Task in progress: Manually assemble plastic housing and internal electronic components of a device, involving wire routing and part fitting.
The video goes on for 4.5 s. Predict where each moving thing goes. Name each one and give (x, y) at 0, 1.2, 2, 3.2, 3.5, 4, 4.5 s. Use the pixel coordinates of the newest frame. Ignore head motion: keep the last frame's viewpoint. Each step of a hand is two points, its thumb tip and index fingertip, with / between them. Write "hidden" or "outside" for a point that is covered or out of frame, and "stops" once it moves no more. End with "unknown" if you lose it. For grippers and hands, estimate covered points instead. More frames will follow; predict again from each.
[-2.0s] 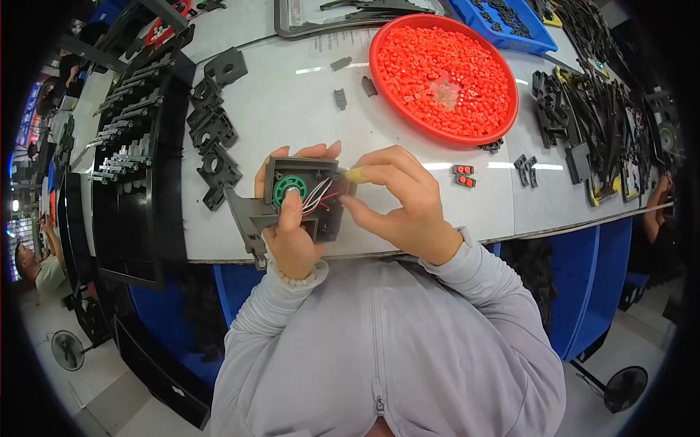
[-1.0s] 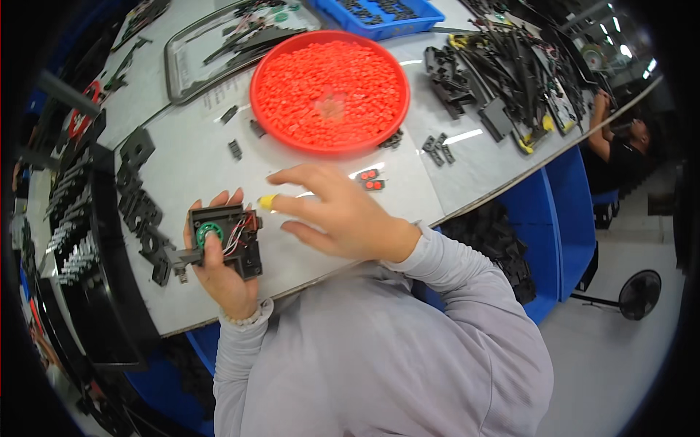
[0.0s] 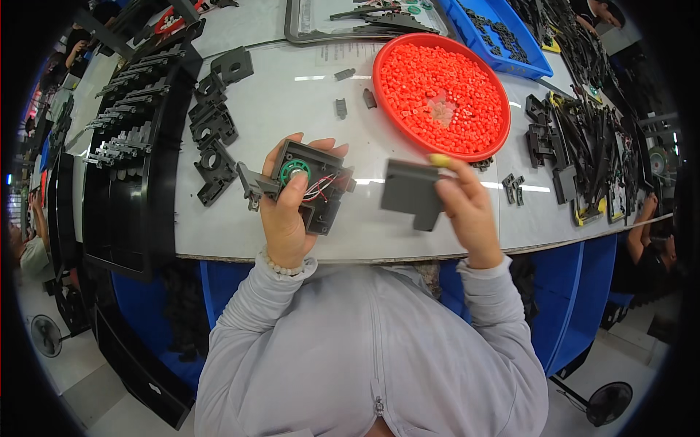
grey housing assembly with green speaker and arm: (306, 186) (295, 197) (316, 213) (320, 210) (319, 208) (302, 191) (299, 193)
grey L-shaped cover plate: (412, 192) (370, 189) hidden (366, 218) (366, 218) (368, 192) (349, 189)
left hand: (302, 173)/(300, 133) (283, 183)/(287, 146) (270, 181)/(332, 164) (271, 177)/(332, 161) (307, 182)/(335, 161) (283, 169)/(303, 145) (224, 203)/(295, 143)
right hand: (439, 186)/(433, 158) (376, 202)/(375, 165) (330, 214)/(309, 211) (323, 193)/(339, 183) (326, 185)/(342, 177) (371, 210)/(370, 171) (355, 213)/(348, 153)

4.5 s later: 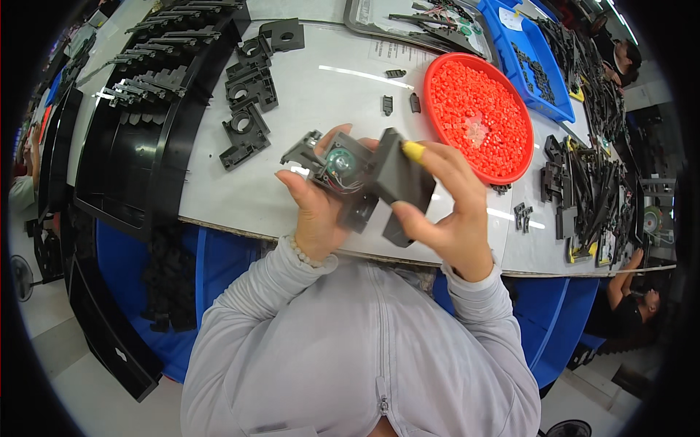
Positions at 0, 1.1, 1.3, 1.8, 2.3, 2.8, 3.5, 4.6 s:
grey housing assembly with green speaker and arm: (343, 177) (340, 180) (332, 178) (327, 179) (324, 176) (323, 168) (332, 151) (138, 153)
grey L-shaped cover plate: (400, 184) (367, 192) (347, 178) (345, 180) (342, 176) (337, 168) (336, 158) (139, 154)
left hand: (265, 168)/(344, 127) (304, 199)/(364, 140) (264, 174)/(336, 127) (261, 166)/(338, 133) (264, 152)/(336, 132) (289, 145)/(333, 117) (312, 133)/(343, 123) (124, 150)/(150, 121)
right hand: (400, 208)/(411, 149) (365, 221)/(369, 159) (358, 245)/(397, 151) (351, 241)/(390, 158) (342, 238)/(384, 150) (348, 221)/(389, 138) (341, 197)/(370, 134) (374, 194)/(358, 160)

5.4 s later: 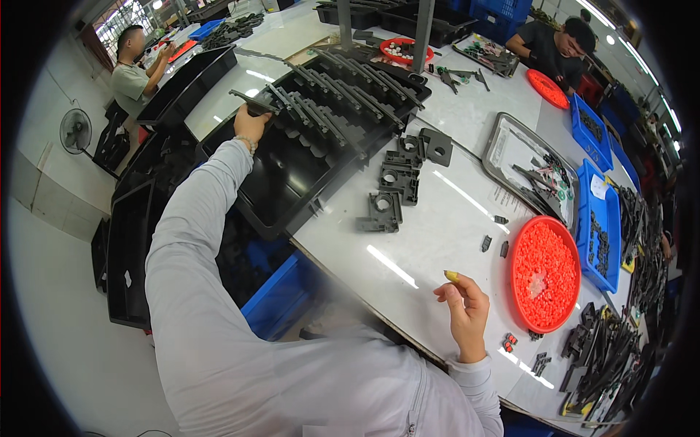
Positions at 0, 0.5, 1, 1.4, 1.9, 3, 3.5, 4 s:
grey housing assembly with green speaker and arm: (258, 106) (261, 103) (259, 106) (267, 105) (271, 104) (290, 110) stops
grey L-shaped cover plate: (259, 108) (266, 105) (264, 109) (271, 109) (274, 108) hidden hidden hidden
grey housing shell with round hole: (382, 213) (382, 213) (382, 213) (382, 213) (382, 213) (382, 213) (382, 213) (402, 232)
left hand: (266, 114)/(256, 106) (272, 114)/(262, 106) (269, 120)/(258, 113) (278, 120)/(266, 114) (278, 116)/(264, 111) (270, 157)/(284, 132) (363, 236)/(362, 194) (387, 258)/(390, 243)
right hand: (447, 287)/(448, 274) (290, 104)/(297, 88) (291, 106)/(293, 102) (294, 101)/(296, 99) (299, 103)/(298, 93) (474, 268)/(479, 246) (539, 184)/(547, 164) (544, 180)/(547, 167)

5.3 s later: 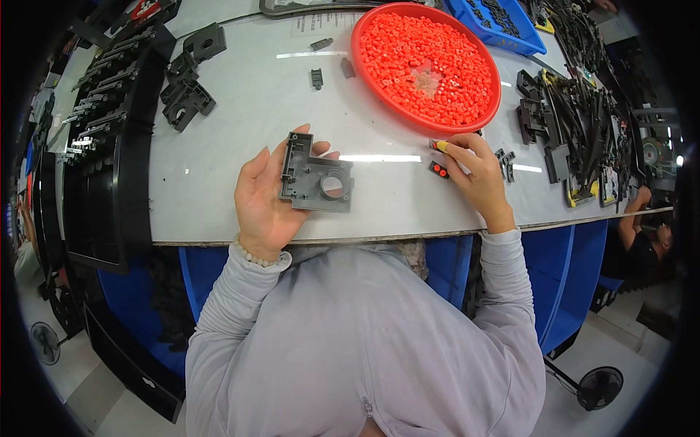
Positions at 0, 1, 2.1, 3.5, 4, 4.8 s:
grey housing shell with round hole: (315, 177) (315, 190) (326, 203) (285, 130) (280, 113) (227, 141)
small grey insert with two red buttons: (436, 144) (343, 179) (343, 182) (310, 130) (302, 120) (250, 144)
long grey arm with wired circuit boards: hidden hidden hidden hidden outside (323, 29)
left hand: (270, 150)/(307, 128) (271, 147)/(333, 140) (287, 166)/(345, 162) (288, 133)/(306, 106) (287, 119)/(295, 91) (239, 157)/(242, 97)
right hand: (448, 158)/(442, 145) (367, 187)/(351, 174) (370, 192)/(354, 182) (364, 34)/(358, 16) outside (369, 35)/(358, 24)

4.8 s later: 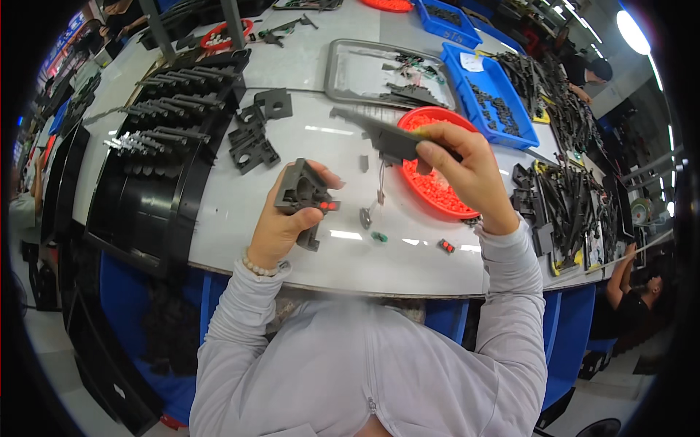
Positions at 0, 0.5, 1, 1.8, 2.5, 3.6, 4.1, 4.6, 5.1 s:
grey housing shell with round hole: (303, 199) (336, 224) (349, 226) (338, 223) (334, 229) (339, 230) stops
small grey insert with two red buttons: (328, 205) hidden hidden (365, 228) (361, 236) hidden hidden hidden (364, 243)
long grey arm with wired circuit boards: (392, 138) (351, 223) (348, 223) (332, 197) (330, 202) (323, 233) (325, 242) (327, 245) (334, 248)
left hand: (323, 213)/(322, 169) (366, 261)/(355, 194) (381, 259)/(362, 202) (360, 220)/(359, 188) (353, 225)/(352, 191) (355, 253)/(350, 200) (350, 268)/(351, 199) (352, 267)/(348, 198) (362, 271)/(352, 205)
right hand: (420, 149)/(412, 137) (379, 238)/(376, 216) (378, 235)/(374, 218) (365, 260)/(356, 252) (367, 267)/(363, 299) (377, 255)/(385, 248) (372, 257)/(380, 253) (373, 248)/(380, 230) (374, 251)/(383, 231)

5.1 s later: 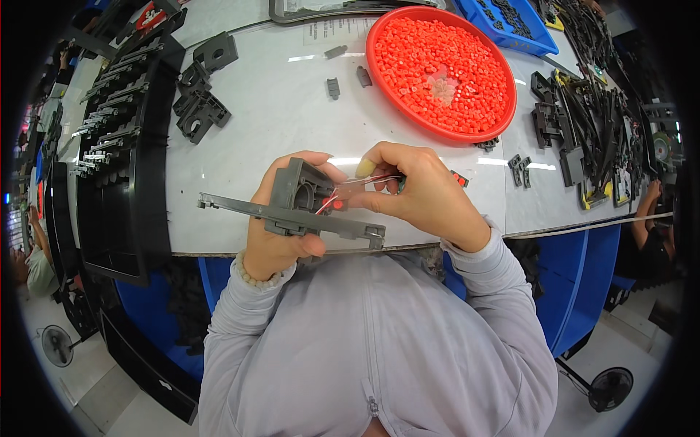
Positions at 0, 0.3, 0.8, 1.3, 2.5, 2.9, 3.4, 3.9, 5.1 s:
grey housing shell with round hole: (301, 197) (301, 204) (290, 202) (285, 203) (281, 199) (277, 191) (281, 187) (284, 197) (290, 210)
small grey insert with two red buttons: (334, 204) (331, 215) (325, 208) (321, 207) (321, 204) (312, 190) hidden hidden hidden
long grey arm with wired circuit boards: (292, 220) (293, 220) (275, 213) (270, 223) (262, 219) (250, 204) (258, 197) (259, 229) (258, 250)
left hand: (327, 253)/(316, 149) (325, 258)/(321, 161) (302, 246)/(310, 155) (300, 252)/(304, 150) (296, 247)/(298, 144) (278, 238)/(288, 136) (282, 233)/(294, 134) (293, 250)/(293, 139) (313, 294)/(295, 159)
right hand: (358, 203)/(368, 174) (353, 215)/(366, 188) (353, 205)/(359, 183) (357, 198)/(358, 173) (351, 198)/(353, 170) (352, 194)/(356, 173) (341, 196)/(345, 185) (342, 204)/(344, 188) (336, 205)/(343, 181)

